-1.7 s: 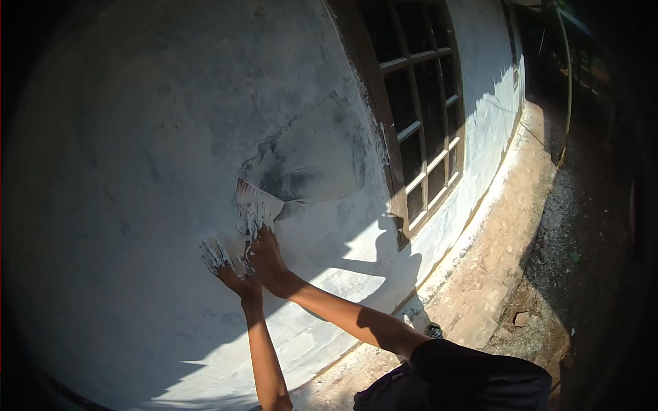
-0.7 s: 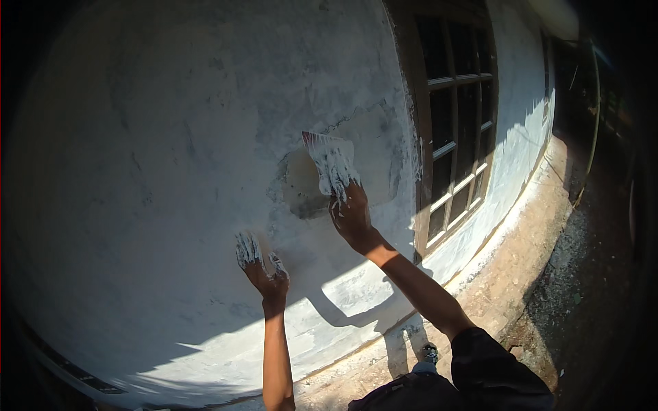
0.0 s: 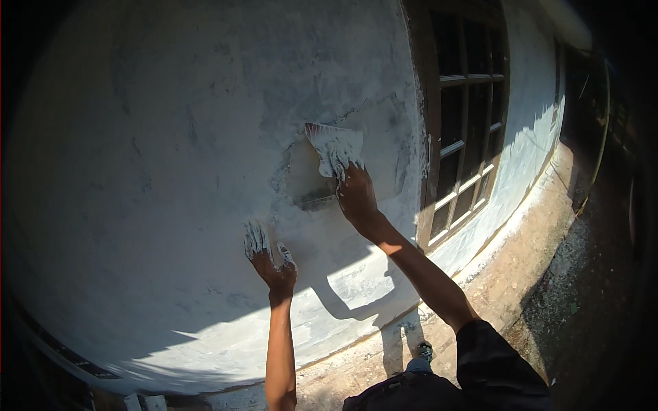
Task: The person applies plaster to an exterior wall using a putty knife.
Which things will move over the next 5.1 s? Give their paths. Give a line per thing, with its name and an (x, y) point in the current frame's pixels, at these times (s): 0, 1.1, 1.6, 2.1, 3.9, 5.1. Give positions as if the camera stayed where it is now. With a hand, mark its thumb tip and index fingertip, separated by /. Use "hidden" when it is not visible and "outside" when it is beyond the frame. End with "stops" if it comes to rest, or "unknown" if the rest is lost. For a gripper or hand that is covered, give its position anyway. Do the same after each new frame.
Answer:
plaster-covered red putty knife: (336, 147) (334, 147) (357, 158) (373, 175) (305, 188) (321, 183)
right hand: (336, 185)/(333, 173) (329, 194)/(328, 185) (352, 200)/(348, 185) (361, 212)/(363, 204) (403, 214)/(415, 189) (442, 175)/(442, 163)

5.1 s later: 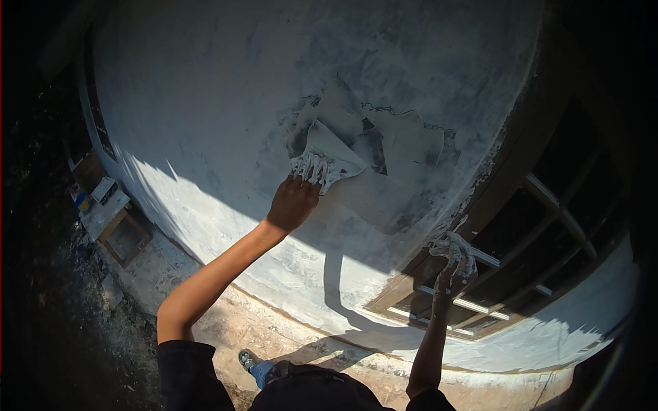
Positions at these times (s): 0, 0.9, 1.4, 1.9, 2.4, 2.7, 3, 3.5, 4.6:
plaster-covered red putty knife: (328, 155) (303, 134) (301, 135) (336, 167) (312, 133) (279, 135) (300, 134) (281, 135) (374, 173)
left hand: (311, 193)/(312, 187) (297, 147)/(294, 142) (320, 162)/(315, 163) (328, 206)/(324, 191) (294, 137)/(290, 127) (269, 148)/(265, 135) (310, 172)/(303, 161) (297, 170)/(293, 156) (377, 211)/(374, 193)
right hand: (450, 271)/(458, 258) (442, 262)/(448, 251) (443, 263)/(451, 254) (429, 262)/(437, 255) (420, 260)/(433, 248) (430, 261)/(442, 253) (431, 269)/(442, 262) (439, 251)/(462, 244) (451, 233)/(475, 223)

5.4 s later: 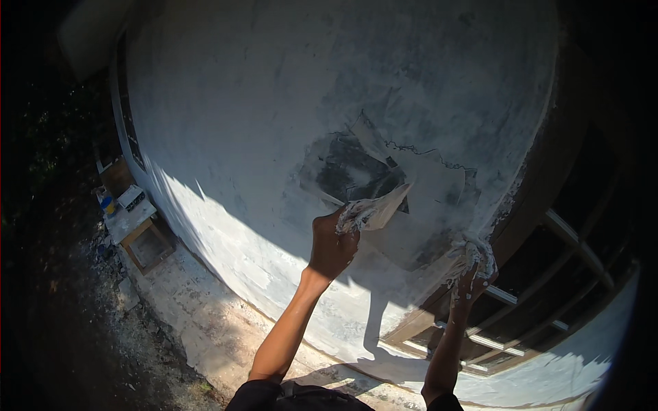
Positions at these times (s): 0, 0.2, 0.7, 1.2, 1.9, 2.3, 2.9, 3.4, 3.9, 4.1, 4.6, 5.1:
plaster-covered red putty knife: (374, 211) (353, 180) (348, 174) (325, 173) (360, 213) (411, 247) (403, 197) (418, 219) (422, 241) (396, 229) (454, 215) (365, 205)
left hand: (352, 221)/(365, 202) (334, 189)/(341, 175) (366, 209)/(357, 189) (326, 217)/(327, 196) (355, 257)/(360, 233) (381, 288)/(394, 266) (282, 208)/(291, 181) (272, 185)/(280, 165) (266, 172)/(276, 150) (276, 174)/(285, 151) (276, 160)/(283, 140) (272, 158)/(277, 137)
right hand: (465, 266)/(490, 255) (459, 269)/(484, 258) (470, 282)/(489, 276) (478, 287)/(494, 282) (433, 299)/(446, 288) (376, 305)/(384, 291) (363, 221)/(367, 222) (376, 233)/(376, 237) (375, 246)/(374, 249) (360, 232)/(360, 235) (411, 221)/(406, 226) (338, 217)/(340, 218)

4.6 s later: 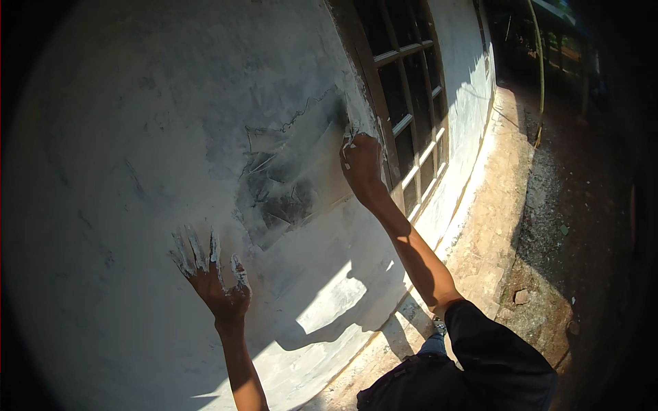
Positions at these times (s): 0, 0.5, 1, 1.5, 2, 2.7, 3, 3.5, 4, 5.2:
plaster-covered red putty knife: (353, 119) (315, 185) (259, 231) (268, 245) (310, 168) (284, 196) (328, 142) (286, 211) (281, 217) (264, 240)
left hand: (230, 262)/(213, 241) (224, 267)/(204, 250) (231, 273)/(212, 252) (232, 277)/(210, 256) (241, 265)/(213, 245) (221, 268)/(198, 255) (221, 261)/(199, 250) (224, 263)/(201, 251) (234, 258)/(212, 239) (237, 273)/(203, 252)
right hand: (340, 156)/(341, 162) (316, 216)/(317, 214) (280, 266)/(280, 260) (293, 276)/(293, 271) (309, 211)/(312, 209) (276, 239)/(280, 237) (324, 177)/(326, 184) (295, 243)/(296, 237) (288, 260)/(295, 256) (280, 281)/(281, 277)

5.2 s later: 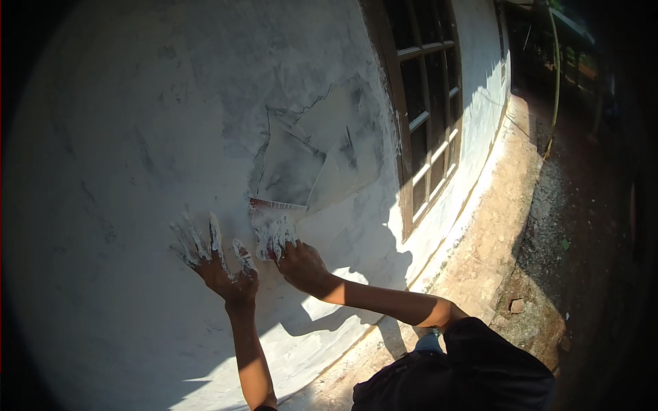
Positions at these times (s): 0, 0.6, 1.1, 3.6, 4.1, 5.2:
plaster-covered red putty knife: (275, 222) (330, 170) (338, 131) (383, 104) (280, 190) (296, 229)
left hand: (246, 254)/(212, 229) (232, 249)/(210, 229) (242, 236)/(223, 215) (237, 258)/(221, 247) (236, 268)/(223, 260) (232, 263)/(217, 251)
right hand: (287, 265)/(289, 261) (320, 202)/(324, 201) (335, 169)/(337, 169) (369, 140)/(371, 142) (292, 232)/(291, 221) (309, 257)/(307, 248)

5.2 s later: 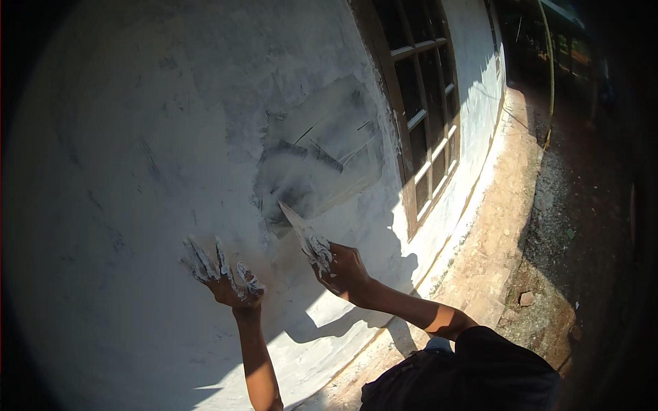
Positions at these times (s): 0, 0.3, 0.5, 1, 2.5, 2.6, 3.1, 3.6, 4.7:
plaster-covered red putty knife: (304, 232) (382, 141) (305, 201) (293, 192) (279, 221) (309, 210) (302, 216) (295, 208) (272, 225)
left hand: (242, 269)/(226, 257) (240, 265)/(225, 253) (234, 271)/(222, 261) (247, 269)/(233, 259) (241, 266)/(221, 252) (240, 261)/(218, 243) (235, 242)/(226, 210) (219, 247)/(209, 216) (204, 233)/(197, 199)
right hand: (318, 260)/(316, 251) (371, 169)/(374, 175) (302, 240)/(306, 237) (294, 238)/(296, 235) (301, 259)/(299, 253) (327, 237)/(322, 226) (318, 239)/(314, 231) (295, 245)/(302, 243) (277, 262)/(284, 262)

